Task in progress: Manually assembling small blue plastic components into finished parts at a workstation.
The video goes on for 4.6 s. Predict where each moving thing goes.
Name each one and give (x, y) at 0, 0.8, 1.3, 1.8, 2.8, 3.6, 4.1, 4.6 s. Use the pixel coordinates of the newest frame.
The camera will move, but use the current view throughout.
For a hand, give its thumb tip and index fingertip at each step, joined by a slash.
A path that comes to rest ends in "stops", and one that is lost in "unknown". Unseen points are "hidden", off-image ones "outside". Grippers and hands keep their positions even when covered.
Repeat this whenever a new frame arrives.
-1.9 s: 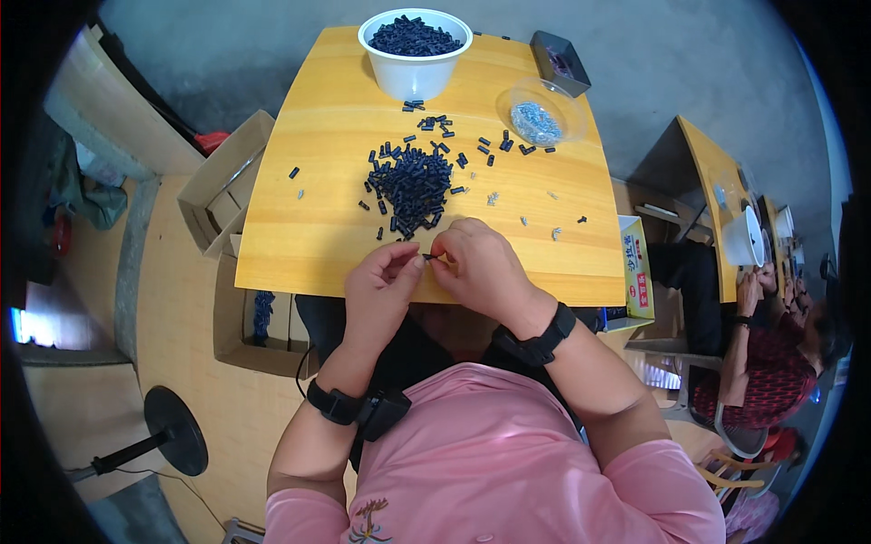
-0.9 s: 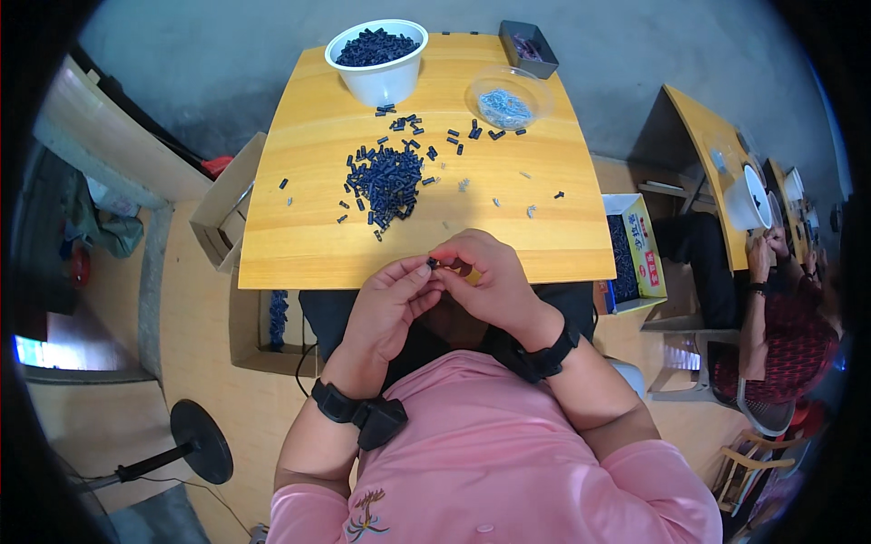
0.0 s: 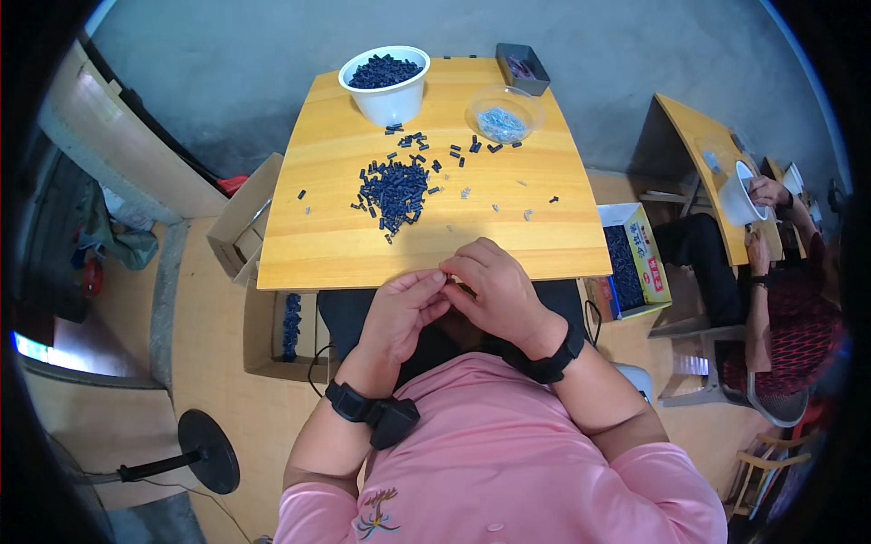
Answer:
small dark blue plastic housing: (446, 276) (428, 257) (429, 260) (429, 260) (437, 258) (441, 254) (439, 253) (447, 254)
tiny metal spring: (448, 228) (448, 224) hidden hidden (438, 243) hidden hidden hidden
left hand: (434, 274)/(444, 271) (422, 259)/(428, 257) (422, 264)/(429, 260) (422, 262)/(429, 259) (432, 262)/(439, 255) (438, 258)/(445, 252) (434, 258)/(441, 251) (445, 262)/(449, 254)
right hand: (452, 286)/(451, 272) (463, 233)/(465, 231) (456, 232)/(457, 229) (462, 231)/(463, 230) (449, 243)/(444, 240) (448, 247)/(445, 244) (465, 235)/(457, 229) (460, 252)/(449, 244)

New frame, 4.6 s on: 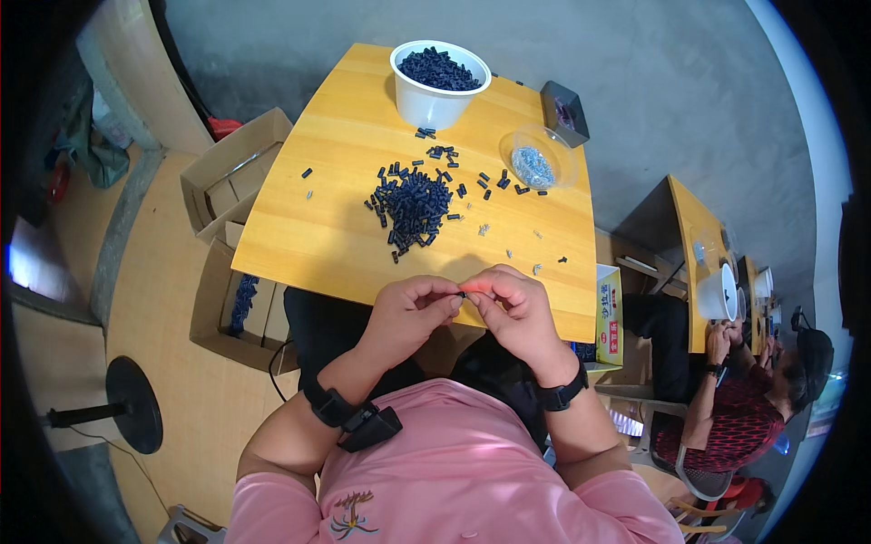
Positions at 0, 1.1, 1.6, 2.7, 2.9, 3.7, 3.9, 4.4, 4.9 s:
small dark blue plastic housing: (460, 294) (435, 281) (425, 289) (364, 265) (370, 269) (451, 288) stops
tiny metal spring: hidden (439, 279) hidden (369, 263) (375, 268) hidden hidden hidden hidden
small dark plastic insert: hidden hidden hidden hidden (402, 264) (458, 283) stops
left hand: (456, 301)/(459, 292) (432, 285)/(434, 279) (421, 288)/(431, 289) (357, 267)/(366, 266) (363, 271)/(372, 268) (447, 292)/(451, 285) (453, 296)/(457, 288) stops
right hand: (474, 296)/(466, 285) (448, 311)/(445, 264) (431, 304)/(430, 280) (402, 259)/(404, 261) (408, 262)/(410, 261) (463, 276)/(465, 270) (470, 281)/(472, 276) stops

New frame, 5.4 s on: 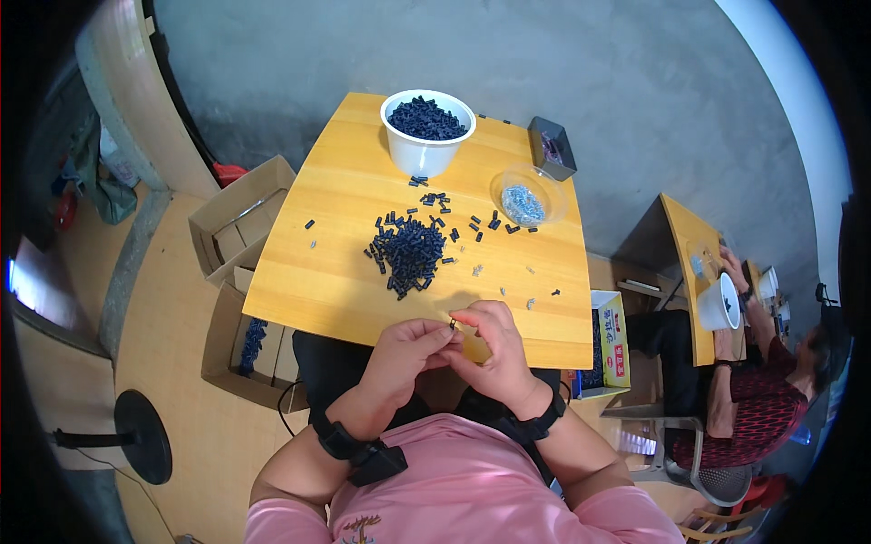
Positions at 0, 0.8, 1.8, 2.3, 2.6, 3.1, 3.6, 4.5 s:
small dark blue plastic housing: (452, 325) (456, 346) hidden hidden hidden (235, 337) hidden hidden
small dark plastic insert: (453, 321) (457, 343) hidden hidden hidden hidden hidden hidden
left hand: (446, 328)/(456, 332) (450, 350)/(456, 353) (438, 366)/(447, 368) (436, 379)/(445, 375) (425, 370)/(433, 365) (227, 334)/(236, 335) (279, 300)/(283, 290) (355, 310)/(360, 303)
right hand: (453, 347)/(459, 318) (460, 362)/(466, 345) (443, 381)/(461, 369) (439, 396)/(456, 389) (429, 387)/(445, 376) (455, 374)/(465, 371) (438, 338)/(446, 338) (395, 288)/(398, 285)

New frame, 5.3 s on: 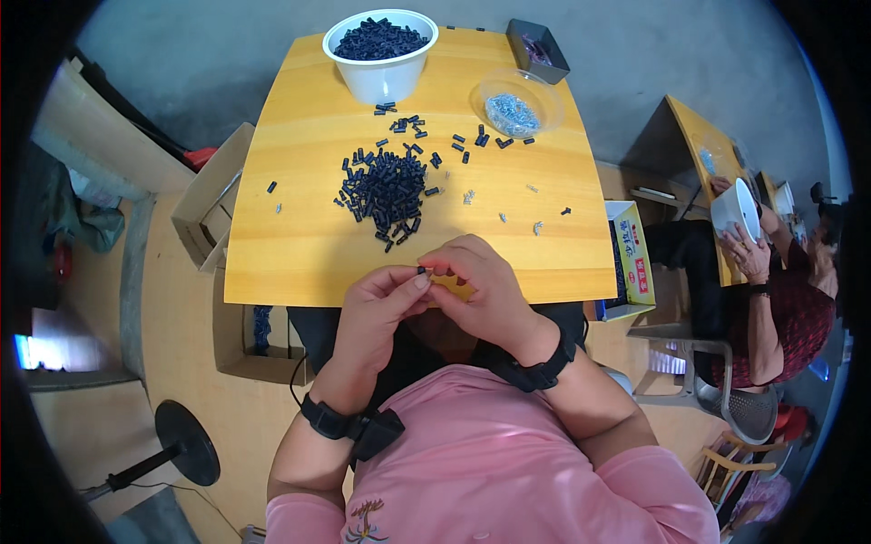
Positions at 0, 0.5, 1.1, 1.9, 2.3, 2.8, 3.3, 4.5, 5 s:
small dark blue plastic housing: (422, 271) (433, 275) (442, 273) (431, 275) (435, 288) (419, 277) (410, 269) (429, 276) (432, 275)
left hand: (417, 277)/(424, 271) (419, 270)/(435, 270) (439, 279)/(445, 267) (416, 270)/(428, 266) (427, 288)/(435, 286) (412, 280)/(422, 278) (402, 272)/(414, 269) (426, 283)/(431, 274) (431, 285)/(435, 277)
right hand: (433, 288)/(430, 266) (445, 287)/(442, 263) (454, 287)/(447, 263) (442, 282)/(441, 268) (443, 293)/(439, 276) (481, 253)/(480, 246) (454, 191)/(453, 192) (446, 263)/(439, 254) (438, 279)/(435, 270)

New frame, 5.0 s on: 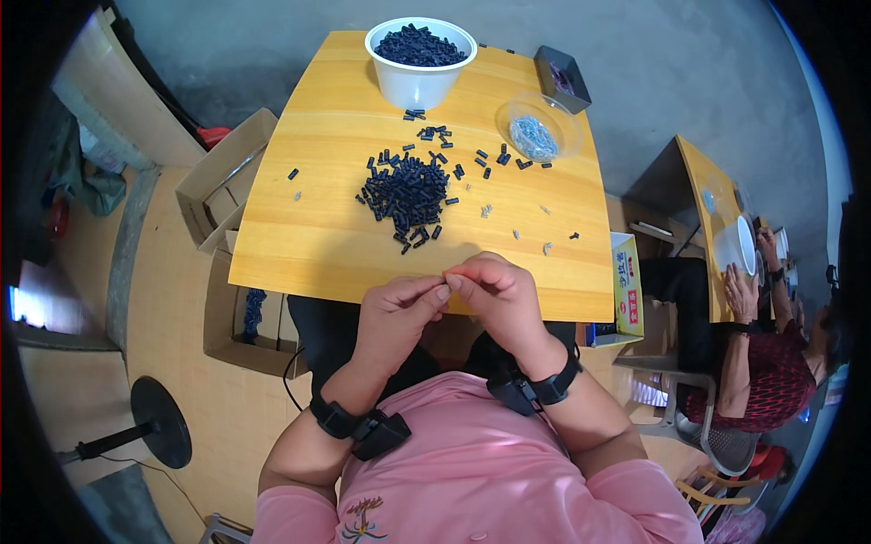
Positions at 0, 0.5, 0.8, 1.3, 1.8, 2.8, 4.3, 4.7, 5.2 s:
small dark blue plastic housing: (445, 280) (433, 282) (419, 280) (398, 277) (409, 280) (441, 293) (433, 281) (444, 278) (442, 307)
tiny metal spring: (444, 276) (439, 280) (425, 278) (403, 275) (413, 278) hidden hidden hidden hidden
small dark plastic insert: hidden hidden hidden (417, 245) (427, 252) (450, 289) (436, 277) (446, 273) (443, 304)
left hand: (443, 289)/(447, 283) (424, 284)/(436, 280) (414, 285)/(426, 282) (391, 278)/(402, 276) (406, 284)/(415, 281) (438, 302)/(439, 292) (428, 284)/(436, 285) (433, 281)/(447, 287) (438, 308)/(449, 317)
right hand: (451, 284)/(449, 275) (439, 302)/(438, 271) (431, 297)/(429, 276) (430, 248)/(429, 244) (440, 260)/(441, 257) (461, 291)/(457, 285) (445, 286)/(437, 266) (448, 299)/(447, 267) (449, 324)/(452, 305)

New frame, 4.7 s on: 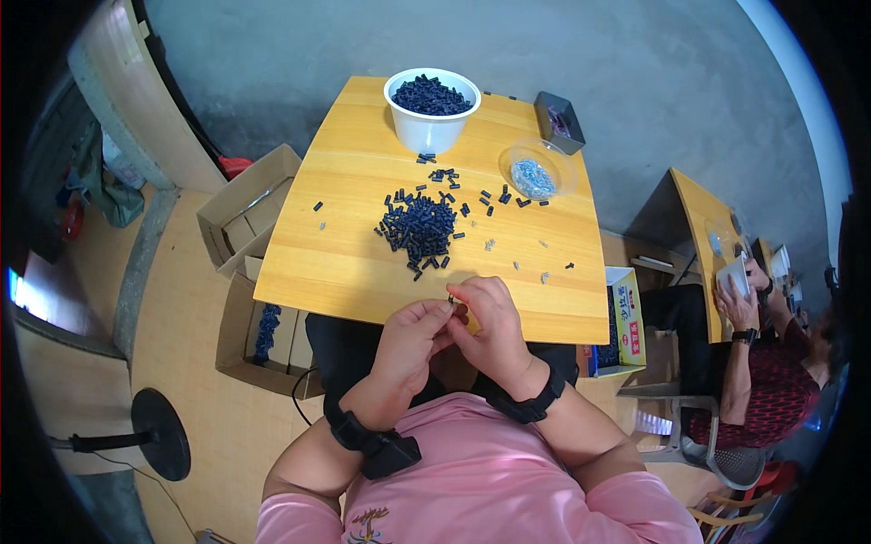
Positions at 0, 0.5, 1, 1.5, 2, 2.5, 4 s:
small dark blue plastic housing: (452, 301) (449, 328) hidden hidden hidden hidden hidden
small dark plastic insert: (453, 296) (450, 325) hidden hidden hidden hidden hidden
left hand: (442, 304)/(455, 309) (445, 329)/(456, 338) (449, 345)/(458, 352) (451, 360)/(460, 364) (428, 347)/(435, 349) (226, 331)/(238, 334) (421, 301)/(426, 297)
right hand: (455, 320)/(454, 290) (456, 343)/(458, 325) (453, 358)/(465, 348) (451, 373)/(465, 361) (432, 361)/(444, 352) (461, 349)/(469, 346) (454, 274)/(456, 269)

